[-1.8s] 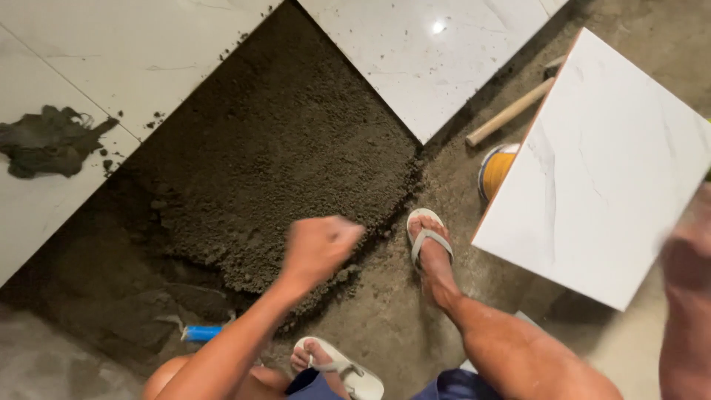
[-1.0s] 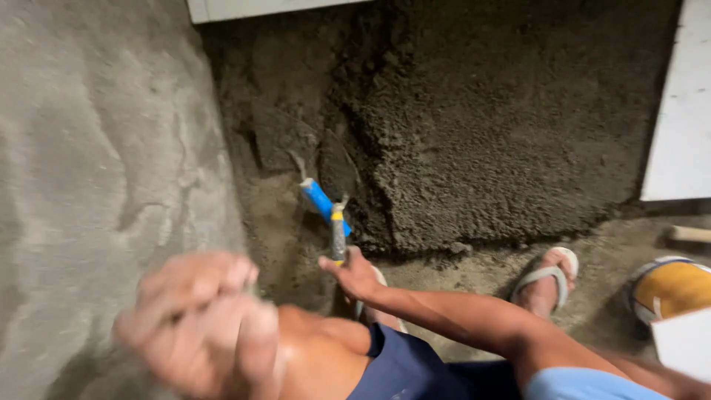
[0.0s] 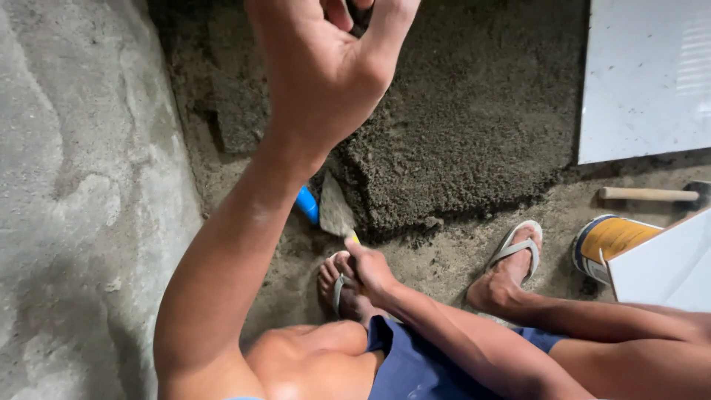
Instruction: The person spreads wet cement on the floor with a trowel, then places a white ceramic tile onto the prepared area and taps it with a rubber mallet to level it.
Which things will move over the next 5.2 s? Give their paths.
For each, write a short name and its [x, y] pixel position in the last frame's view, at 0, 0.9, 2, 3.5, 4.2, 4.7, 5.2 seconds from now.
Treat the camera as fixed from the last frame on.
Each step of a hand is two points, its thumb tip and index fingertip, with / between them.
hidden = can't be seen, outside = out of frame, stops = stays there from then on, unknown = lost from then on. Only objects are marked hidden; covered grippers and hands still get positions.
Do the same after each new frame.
pointed trowel with yellow and black handle: [340, 219] [559, 65] [611, 14] [615, 14] [616, 7] stops
right hand: [346, 240]/[350, 264] [493, 112]/[484, 128] [584, 45]/[576, 70] [597, 57]/[576, 66] [597, 44]/[578, 52] [587, 41]/[575, 66] [604, 44]/[585, 53]

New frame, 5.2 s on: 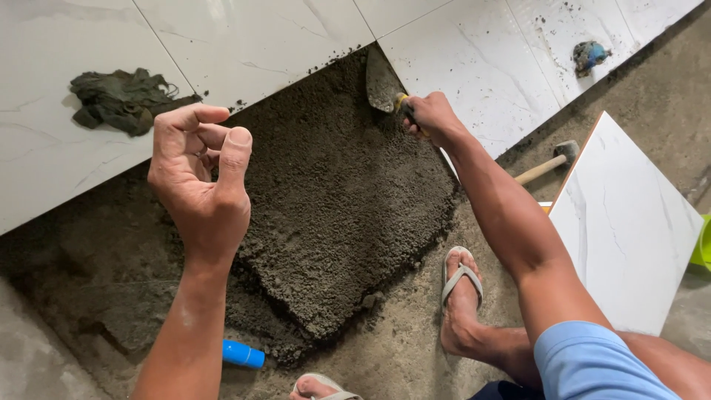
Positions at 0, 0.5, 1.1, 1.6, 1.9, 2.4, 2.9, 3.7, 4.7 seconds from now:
pointed trowel with yellow and black handle: [387, 94] [387, 102] [443, 134] [474, 140] [476, 119] [412, 83] [388, 91] [451, 78] [378, 101]
left hand: [237, 131]/[223, 121] [243, 128]/[228, 119] [346, 95]/[349, 85] [351, 70]/[354, 68] [353, 76]/[353, 59] [334, 125]/[329, 127] [292, 265]/[287, 245] [374, 94]/[352, 71] [309, 327]/[303, 313]
right hand: [409, 104]/[403, 112] [413, 112]/[406, 121] [468, 142]/[493, 172] [518, 160]/[529, 183] [517, 138]/[515, 160] [435, 98]/[435, 119] [409, 104]/[403, 121] [472, 99]/[468, 118] [401, 122]/[391, 132]

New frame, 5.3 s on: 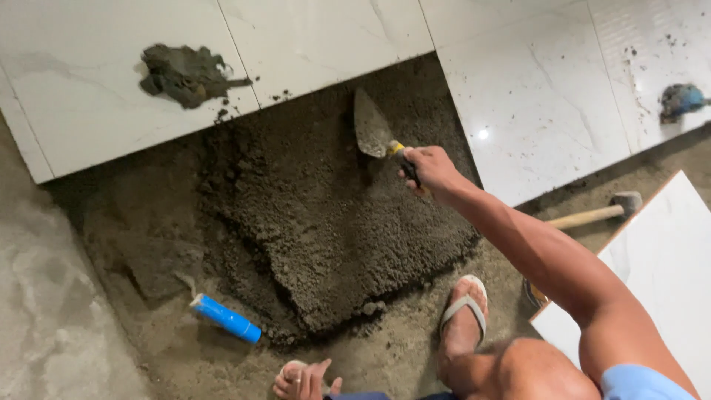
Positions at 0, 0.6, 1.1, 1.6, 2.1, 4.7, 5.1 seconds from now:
pointed trowel with yellow and black handle: [379, 137] [363, 173] [240, 296] [266, 242] [396, 128] [280, 263] [232, 309]
left hand: [338, 379]/[329, 363] [336, 385]/[325, 367] [319, 398]/[312, 386] [330, 387]/[324, 373] [333, 380]/[329, 367] outside/[314, 385] [335, 379]/[314, 364]
right hand: [412, 149]/[403, 154] [396, 197]/[394, 208] [247, 313]/[246, 326] [273, 277]/[276, 282] [387, 173]/[398, 161] [283, 309]/[301, 318] [247, 324]/[251, 348]

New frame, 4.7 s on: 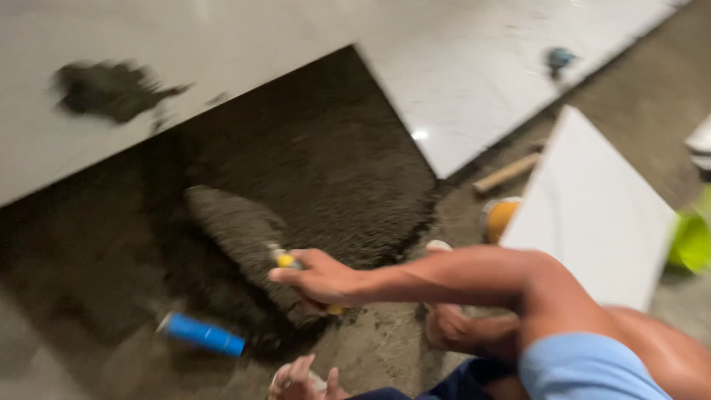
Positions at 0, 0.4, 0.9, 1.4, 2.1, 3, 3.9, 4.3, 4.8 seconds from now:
pointed trowel with yellow and black handle: [256, 238] [211, 303] [184, 237] [282, 144] [309, 123] [338, 100] [367, 73] [366, 72] [336, 89]
left hand: [330, 388]/[310, 373] [330, 364]/[305, 356] [324, 367]/[305, 356] [330, 359]/[316, 350] stops
right hand: [267, 282]/[286, 289] [229, 316]/[237, 339] [185, 254]/[190, 266] [290, 178]/[290, 181] [324, 140]/[330, 147] [358, 103]/[353, 113] [391, 79]/[373, 84] [387, 79]/[371, 86] [349, 98]/[339, 106]

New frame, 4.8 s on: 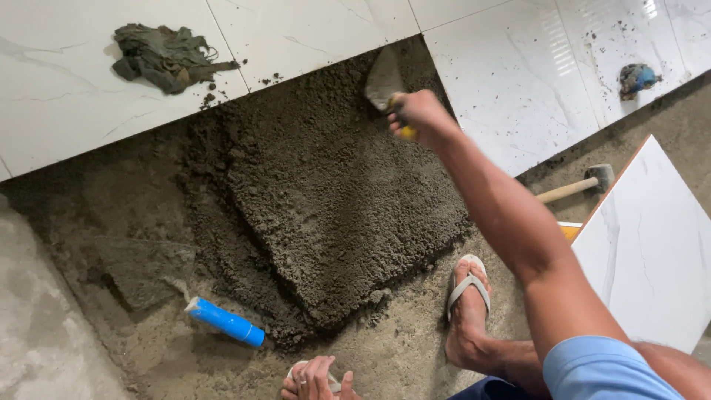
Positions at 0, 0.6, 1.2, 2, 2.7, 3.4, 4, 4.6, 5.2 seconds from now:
pointed trowel with yellow and black handle: [387, 91] [373, 104] [315, 184] [434, 78] [459, 110] [446, 76] [448, 96] [456, 98] [459, 132]
left hand: [346, 368]/[329, 357] [344, 369]/[333, 359] [350, 367]/[333, 358] [325, 284]/[310, 259] [399, 242]/[395, 219] [410, 249]/[408, 225] [414, 255]/[412, 235] [417, 255]/[415, 236] [425, 256]/[425, 235]
right hand: [400, 102]/[387, 109] [384, 118]/[374, 120] [317, 210]/[324, 216] [428, 91]/[425, 100] [453, 125]/[448, 132] [442, 88]/[439, 95] [440, 112]/[436, 120] [447, 111]/[443, 117] [452, 144]/[443, 150]

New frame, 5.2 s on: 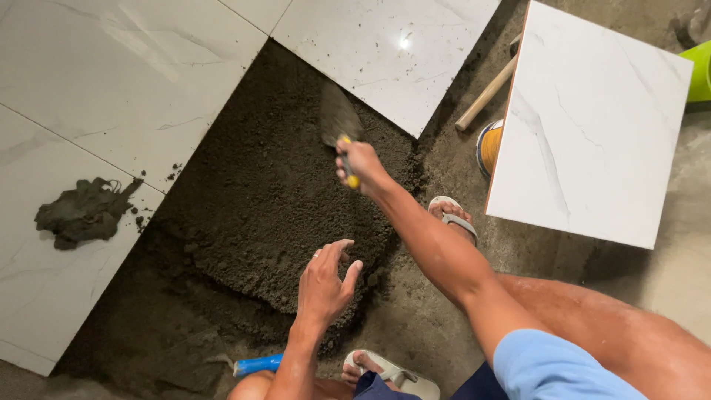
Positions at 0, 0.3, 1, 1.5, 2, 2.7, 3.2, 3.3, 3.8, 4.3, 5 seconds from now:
pointed trowel with yellow and black handle: [341, 128] [365, 185] [235, 329] [235, 308] [365, 151] [357, 137] [354, 133] [349, 130] [331, 130] [371, 137] [400, 256]
left hand: [359, 262]/[352, 244] [328, 248]/[325, 234] outside outside/[85, 388] [183, 296]/[175, 282] [212, 273]/[205, 258] [221, 264]/[214, 250] [223, 263]/[216, 248] [231, 256]/[224, 240] [245, 244]/[238, 229] [231, 246]/[222, 230]
right hand: [341, 142]/[338, 151] [352, 213]/[353, 219] [243, 345]/[250, 359] [247, 333]/[256, 338] [362, 186]/[368, 184] [371, 162]/[378, 165] [371, 148]/[376, 162] [365, 147]/[372, 164] [343, 149]/[348, 165] [377, 158]/[378, 174] [390, 279]/[392, 285]

